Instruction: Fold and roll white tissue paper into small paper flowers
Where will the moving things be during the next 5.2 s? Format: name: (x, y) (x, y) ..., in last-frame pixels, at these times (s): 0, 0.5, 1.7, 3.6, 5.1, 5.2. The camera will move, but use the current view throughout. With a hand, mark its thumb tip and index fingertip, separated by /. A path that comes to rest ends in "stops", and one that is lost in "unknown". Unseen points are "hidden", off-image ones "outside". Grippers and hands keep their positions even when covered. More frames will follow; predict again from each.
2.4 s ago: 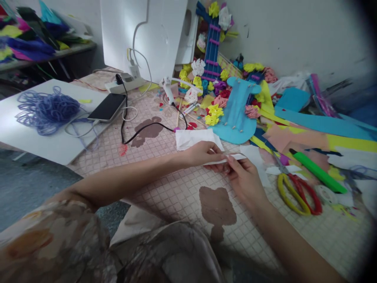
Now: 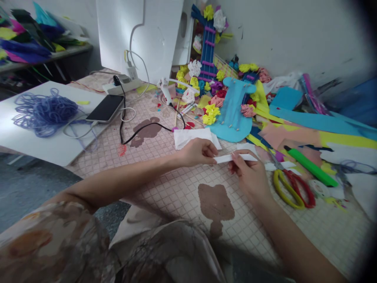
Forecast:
folded white tissue strip: (230, 158) (238, 158) (229, 156) (286, 165) stops
left hand: (217, 165)/(217, 157) (230, 163)/(225, 162) (222, 159)/(220, 161) (277, 167)/(274, 166) (212, 154)/(211, 156) (213, 156)/(213, 157)
right hand: (233, 154)/(232, 156) (232, 155)/(231, 155) (238, 153)/(237, 152) (286, 187)/(295, 182) (250, 172)/(246, 174) (248, 169)/(243, 170)

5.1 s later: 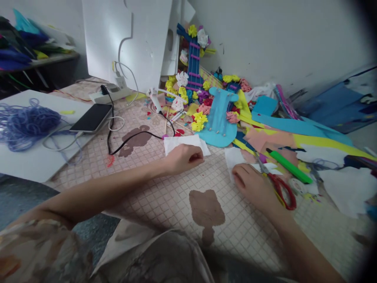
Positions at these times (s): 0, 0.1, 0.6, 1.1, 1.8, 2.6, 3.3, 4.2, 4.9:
white tissue square: (234, 160) (234, 160) (235, 163) (210, 163) (211, 168) (208, 173) (210, 170) stops
left hand: (201, 161)/(200, 162) (202, 162)/(202, 163) (203, 163)/(205, 165) (205, 178)/(214, 164) (204, 172)/(202, 170) (202, 184)/(202, 186) stops
right hand: (237, 175)/(233, 177) (235, 173)/(231, 173) (242, 182)/(237, 182) (214, 177)/(211, 179) (222, 178)/(220, 177) (215, 189)/(212, 193) (211, 187)/(212, 190) stops

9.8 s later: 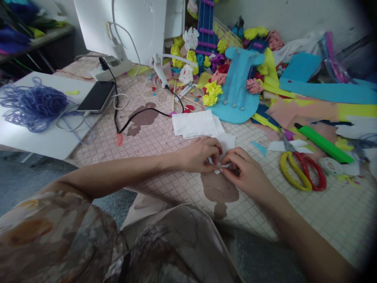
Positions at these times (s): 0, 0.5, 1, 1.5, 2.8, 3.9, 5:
left hand: (217, 169)/(215, 165) (220, 174)/(217, 163) (216, 163)/(214, 164) (216, 163)/(217, 162) (218, 167)/(219, 167) (217, 151)/(219, 132) (222, 133)/(228, 128)
right hand: (224, 168)/(224, 167) (223, 169)/(224, 160) (226, 165)/(225, 167) (226, 166)/(223, 166) (220, 167)/(224, 160) (228, 141)/(233, 140) (244, 164)/(237, 153)

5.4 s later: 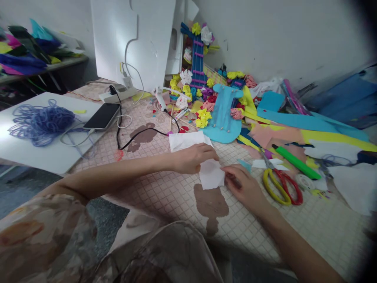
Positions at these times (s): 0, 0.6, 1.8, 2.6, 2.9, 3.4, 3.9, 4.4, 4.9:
left hand: (197, 164)/(219, 163) (208, 199)/(216, 176) (197, 184)/(204, 188) (200, 186)/(199, 187) (203, 187)/(203, 187) (201, 185)/(201, 185) stops
right hand: (229, 179)/(220, 170) (225, 180)/(217, 175) (219, 191)/(212, 192) (213, 190)/(212, 193) (211, 188)/(213, 189) (213, 187)/(214, 191) (210, 186)/(214, 190) stops

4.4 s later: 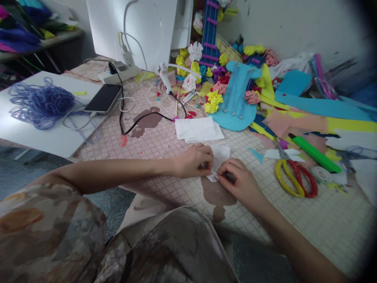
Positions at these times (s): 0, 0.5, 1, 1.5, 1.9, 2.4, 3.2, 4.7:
left hand: (211, 173)/(208, 172) (211, 174)/(209, 172) (210, 175)/(210, 174) (212, 183)/(212, 170) (206, 178)/(206, 177) (210, 175)/(209, 173) stops
right hand: (219, 174)/(220, 178) (218, 174)/(220, 178) (217, 177)/(220, 178) (215, 180)/(218, 174) (220, 182)/(220, 181) (218, 177)/(220, 178) (220, 174)/(220, 178) (222, 179)/(220, 182)

